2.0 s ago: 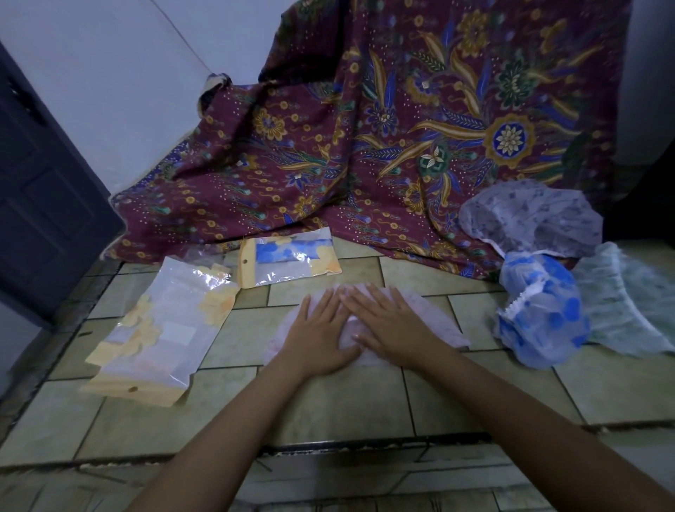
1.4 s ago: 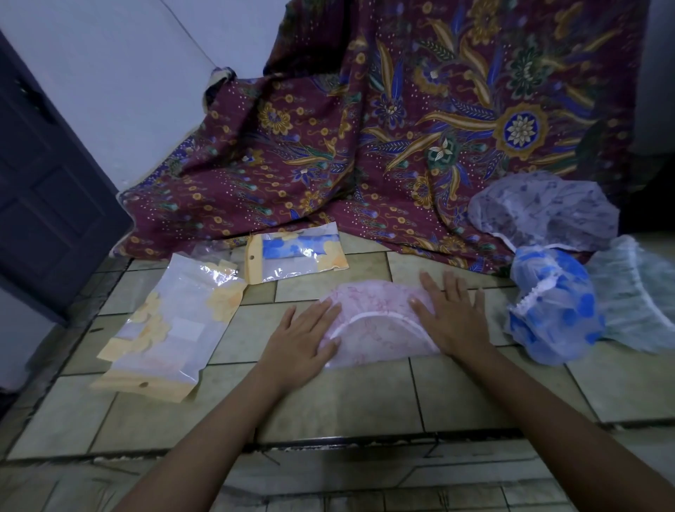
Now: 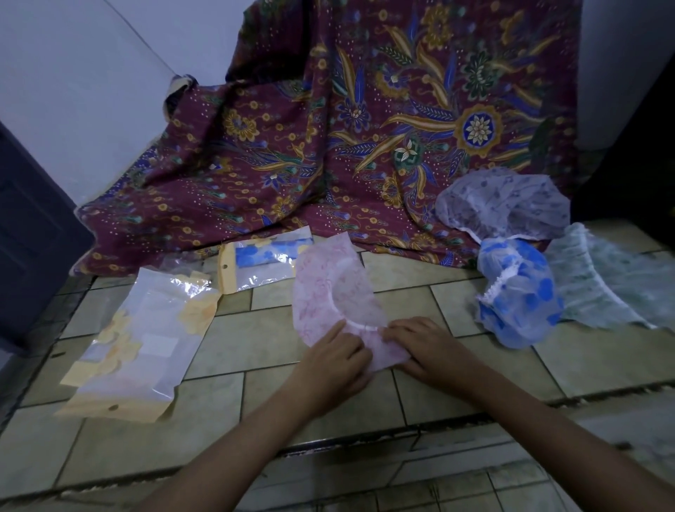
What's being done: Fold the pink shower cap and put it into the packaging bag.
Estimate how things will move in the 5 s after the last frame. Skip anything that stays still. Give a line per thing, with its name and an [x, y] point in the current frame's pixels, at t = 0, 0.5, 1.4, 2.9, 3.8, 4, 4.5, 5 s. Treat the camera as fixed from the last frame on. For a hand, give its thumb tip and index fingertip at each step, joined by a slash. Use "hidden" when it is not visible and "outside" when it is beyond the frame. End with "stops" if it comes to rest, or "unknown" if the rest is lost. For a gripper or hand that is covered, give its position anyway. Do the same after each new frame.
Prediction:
pink shower cap: [340, 301] [340, 298] [339, 295] [343, 288] [340, 280] [340, 280] [341, 278] [344, 285]
left hand: [371, 362]/[360, 358] [355, 340]/[348, 356] [358, 359]/[365, 348] [331, 341]/[347, 335] [334, 302]/[332, 310] [332, 311]/[328, 304] [342, 322]/[342, 324] [332, 318]/[328, 313]
right hand: [392, 356]/[381, 338] [383, 335]/[401, 349] [383, 344]/[378, 333] [383, 341]/[377, 334] [378, 296]/[373, 299] [376, 329]/[379, 313] [374, 312]/[372, 321] [375, 316]/[374, 316]

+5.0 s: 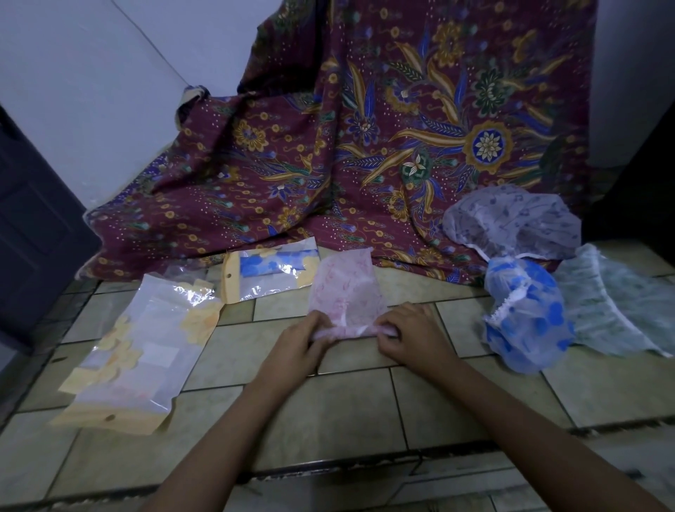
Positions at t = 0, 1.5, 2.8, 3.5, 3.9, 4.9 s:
pink shower cap: [348, 299] [351, 313] [357, 309] [366, 320] [366, 323] [363, 313]
left hand: [335, 333]/[331, 327] [345, 359]/[350, 315] [337, 343]/[340, 338] [347, 317]/[341, 320] [338, 324]/[338, 309] [359, 328]/[348, 314]
right hand: [379, 332]/[378, 332] [377, 352]/[379, 345] [382, 355]/[376, 327] [382, 323]/[386, 322] [380, 313]/[387, 306] [374, 301]/[374, 292]

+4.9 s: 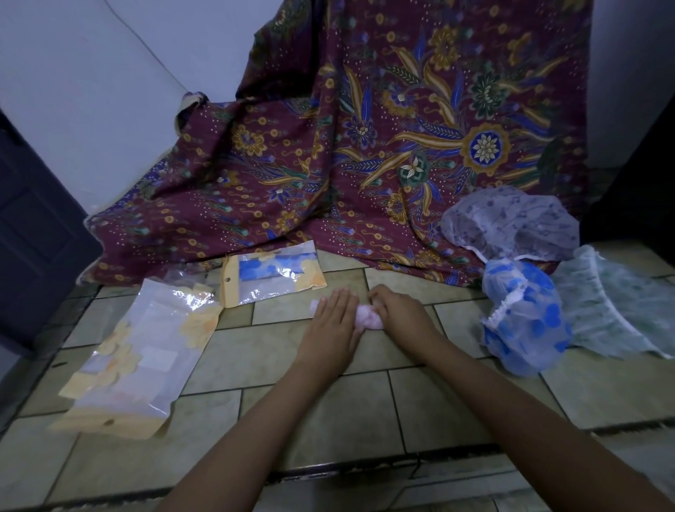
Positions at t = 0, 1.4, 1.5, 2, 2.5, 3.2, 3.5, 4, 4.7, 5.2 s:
pink shower cap: [362, 316] [276, 337] [277, 338] [302, 290] [386, 242] [387, 252] [354, 267] [360, 267] [363, 272] [358, 273]
clear packaging bag with yellow flowers: [151, 355] [157, 366] [161, 368] [211, 342] [284, 365] [294, 399] [307, 395] [299, 392] [302, 395] [306, 394]
left hand: [358, 331]/[347, 317] [186, 342]/[125, 317] [164, 328]/[128, 311] [187, 290]/[185, 286] [273, 279]/[280, 276] [309, 276]/[320, 311] [307, 271]/[317, 306] [313, 267]/[315, 285] [316, 272]/[317, 289] [317, 268]/[308, 283]
right hand: [372, 303]/[372, 295] [298, 330]/[291, 320] [299, 332]/[291, 322] [304, 298]/[299, 302] [368, 247]/[364, 245] [373, 255]/[366, 254] [344, 270]/[330, 271] [347, 269]/[341, 263] [353, 288]/[350, 284] [340, 281]/[335, 289]

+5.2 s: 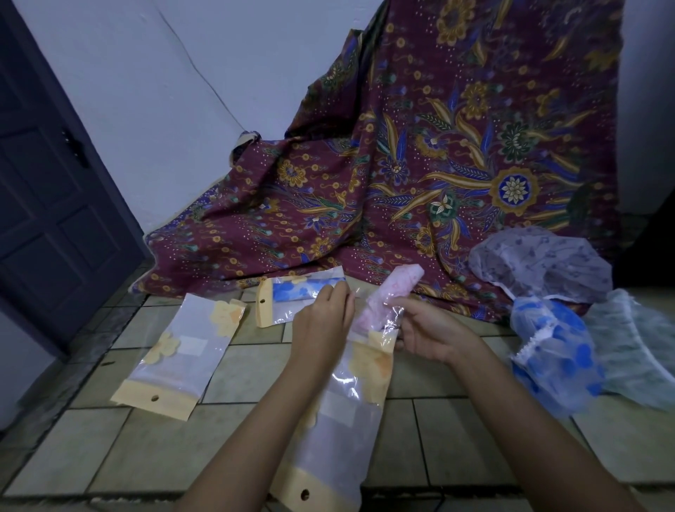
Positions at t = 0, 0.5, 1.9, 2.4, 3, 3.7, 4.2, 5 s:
pink shower cap: [388, 299] [386, 300] [387, 302] [391, 309] [399, 307] [394, 305] [386, 315] [356, 412]
clear packaging bag with yellow flowers: [337, 409] [344, 411] [371, 415] [361, 420] [364, 423] [362, 426] [364, 422] [347, 396]
left hand: [351, 292]/[341, 305] [358, 292]/[354, 302] [382, 333]/[374, 324] [379, 329]/[375, 336] [377, 320]/[374, 316] [381, 324]/[373, 324] [380, 322]/[369, 322] [361, 289]/[354, 294]
right hand: [371, 306]/[366, 313] [375, 321]/[366, 307] [367, 322]/[361, 324] [373, 348]/[362, 332] [390, 334]/[368, 321] [377, 338]/[386, 268] [392, 295]/[392, 271] [374, 290]/[360, 306]

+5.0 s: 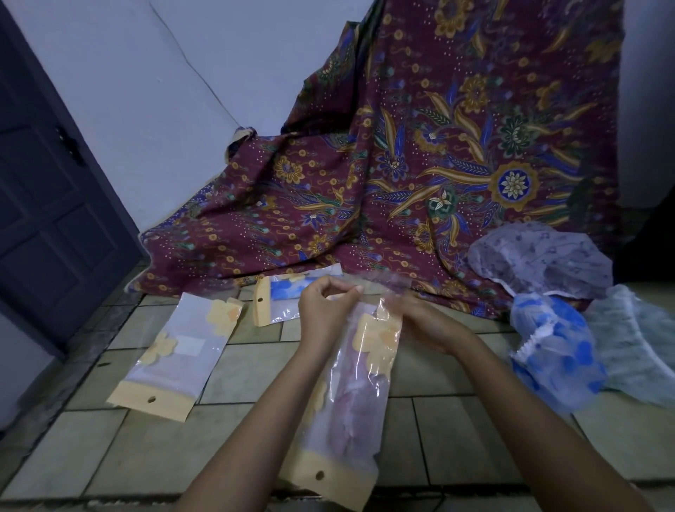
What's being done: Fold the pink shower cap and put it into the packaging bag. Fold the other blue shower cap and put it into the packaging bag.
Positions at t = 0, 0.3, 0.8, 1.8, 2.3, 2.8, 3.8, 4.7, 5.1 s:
pink shower cap: [355, 412] [371, 374] [370, 302] hidden hidden hidden hidden [305, 296] [313, 294]
clear packaging bag with yellow flowers: [346, 396] [365, 369] [365, 303] [355, 315] [358, 326] [360, 329] [350, 252] [301, 298] [306, 296]
left hand: [360, 287]/[353, 292] [349, 276]/[339, 274] [347, 268]/[350, 262] [345, 335]/[343, 345] [348, 348]/[342, 335] [361, 345]/[352, 324] [292, 281]/[310, 287] [330, 319]/[330, 306] [341, 321]/[330, 310]
right hand: [372, 288]/[359, 305] [374, 309]/[375, 280] [386, 269]/[388, 262] [377, 327]/[376, 341] [377, 343]/[379, 330] [367, 337]/[368, 335] [390, 289]/[388, 294] [349, 323]/[342, 310] [496, 309]/[511, 295]

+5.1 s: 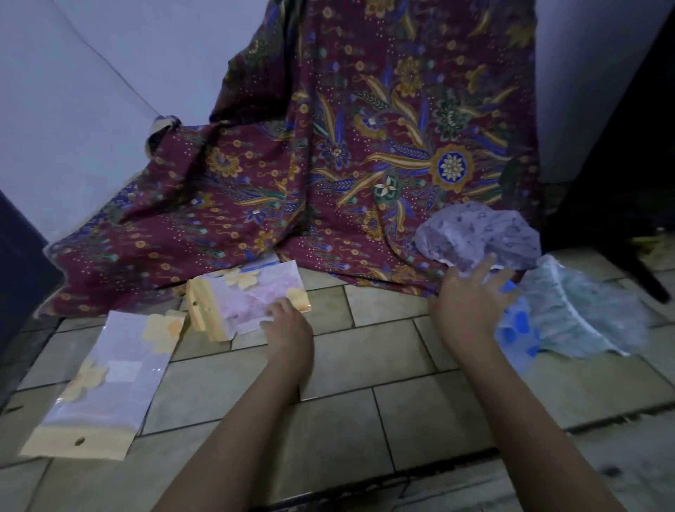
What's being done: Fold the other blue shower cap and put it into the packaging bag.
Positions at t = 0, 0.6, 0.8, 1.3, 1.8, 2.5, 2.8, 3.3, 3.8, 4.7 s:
pink shower cap: [258, 299] [226, 321] stops
blue spotted shower cap: [516, 329] [364, 317] [345, 309] [283, 292] [315, 302] [311, 298] [313, 318] [307, 325] [327, 336] [323, 332]
left hand: [296, 319]/[285, 308] [344, 287]/[351, 285] [311, 292]/[323, 290] [259, 301]/[267, 291] [272, 308]/[282, 305] [269, 316]/[283, 305] [274, 328]/[292, 318] [270, 324]/[274, 309] [282, 340]/[300, 314] [292, 315]/[268, 308]
right hand: [445, 290]/[457, 275] [377, 292]/[371, 259] [370, 285]/[371, 277] [357, 270]/[352, 276] [366, 288]/[360, 287] [363, 292]/[352, 284] [358, 302]/[340, 295] [320, 311]/[328, 272] [369, 291]/[336, 287] [329, 379]/[319, 369]

